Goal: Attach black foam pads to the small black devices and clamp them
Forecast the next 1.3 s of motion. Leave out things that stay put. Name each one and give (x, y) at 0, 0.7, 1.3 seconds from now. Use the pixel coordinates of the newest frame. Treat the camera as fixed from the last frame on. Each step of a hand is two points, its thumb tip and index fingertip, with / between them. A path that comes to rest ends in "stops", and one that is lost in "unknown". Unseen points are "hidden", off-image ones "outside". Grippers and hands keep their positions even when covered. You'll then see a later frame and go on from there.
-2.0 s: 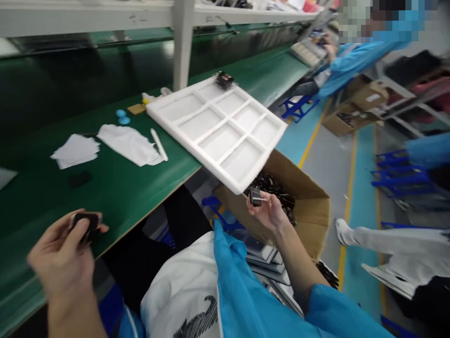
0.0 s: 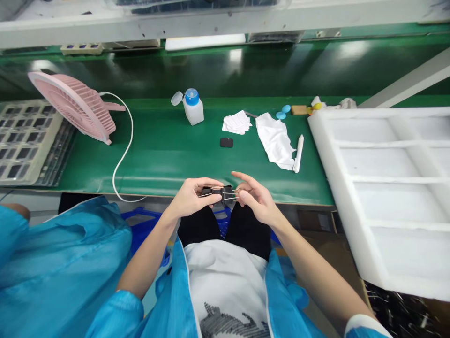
small device with black foam pad: (214, 192) (224, 201) (243, 193)
black binder clip: (228, 192) (238, 201) (258, 197)
left hand: (222, 198)/(224, 187) (224, 207)/(228, 200) (240, 201)/(238, 179)
right hand: (239, 191)/(231, 174) (240, 206)/(235, 194) (249, 202)/(243, 193)

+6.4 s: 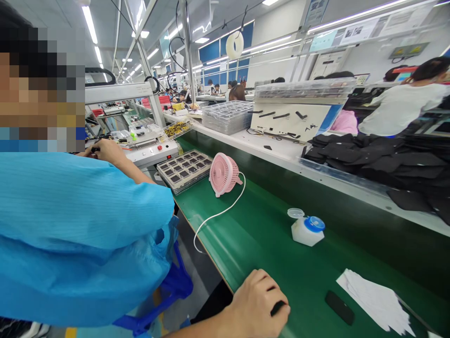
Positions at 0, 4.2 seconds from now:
left hand: (288, 308)/(284, 307) (274, 280)/(268, 262)
right hand: (174, 167)/(183, 182) (352, 320)/(354, 304)

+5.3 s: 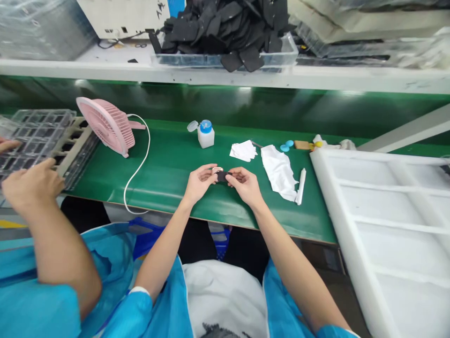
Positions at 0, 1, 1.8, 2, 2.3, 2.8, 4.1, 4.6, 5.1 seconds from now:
black foam pad: (221, 177) (231, 172) (231, 172) (231, 173) (230, 172) (230, 173) (222, 174) (222, 177) (233, 171)
rose-gold smartwatch body: (217, 172) (217, 196) (216, 198) (217, 198) (212, 196) (211, 196) (212, 182) (213, 182) (209, 177)
left hand: (221, 176)/(217, 166) (217, 203)/(221, 202) (217, 205)/(218, 202) (214, 204)/(218, 202) (214, 206)/(218, 201) (215, 203)/(201, 197) (216, 185)/(215, 182) (212, 184)/(214, 184) (207, 179)/(210, 179)
right hand: (226, 176)/(229, 175) (233, 171)/(238, 164) (233, 171)/(238, 164) (233, 171)/(238, 164) (232, 172)/(238, 164) (232, 172)/(237, 164) (227, 176)/(226, 174) (224, 178)/(227, 176) (235, 173)/(237, 175)

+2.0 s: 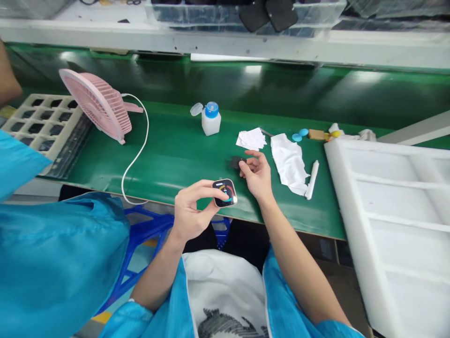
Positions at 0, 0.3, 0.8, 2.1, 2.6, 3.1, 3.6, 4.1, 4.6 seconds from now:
black foam pad: (238, 163) (236, 162) (237, 163) (228, 165) (229, 168) (241, 161) (217, 173) (217, 171) (216, 169)
rose-gold smartwatch body: (225, 192) (220, 191) (219, 191) (217, 174) (217, 173) (214, 168) (214, 167) (216, 168) (215, 170)
left hand: (221, 199)/(226, 198) (221, 202)/(226, 197) (222, 198)/(206, 191) (221, 177)/(220, 173) (217, 176)/(219, 175) (212, 170)/(215, 170) (215, 169)/(213, 159) (214, 169)/(215, 161) (218, 173)/(215, 162)
right hand: (240, 162)/(245, 154) (239, 162)/(245, 153) (239, 162)/(245, 154) (234, 167)/(232, 164) (231, 169)/(233, 167) (244, 163)/(245, 166) (223, 170)/(224, 171) stops

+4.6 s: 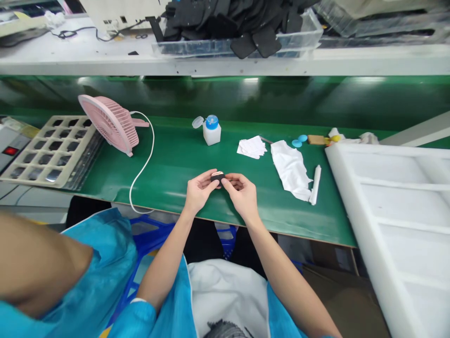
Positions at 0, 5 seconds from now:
black foam pad: (218, 177) (188, 190)
rose-gold smartwatch body: (217, 178) (188, 191)
left hand: (220, 181)/(217, 170) (188, 189)/(184, 180)
right hand: (222, 179)/(225, 178) outside/(426, 249)

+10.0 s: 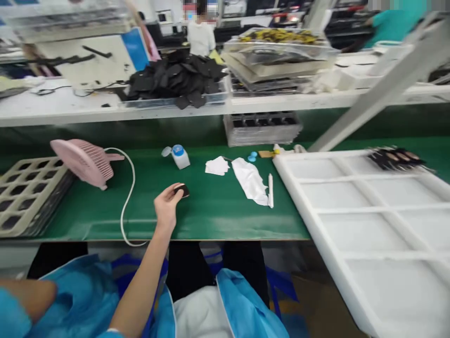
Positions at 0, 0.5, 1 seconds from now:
black foam pad: (182, 191) (190, 190) (211, 205)
rose-gold smartwatch body: (182, 192) (190, 191) (211, 207)
left hand: (182, 190)/(178, 185) (194, 188)/(189, 183) (217, 204)/(211, 195)

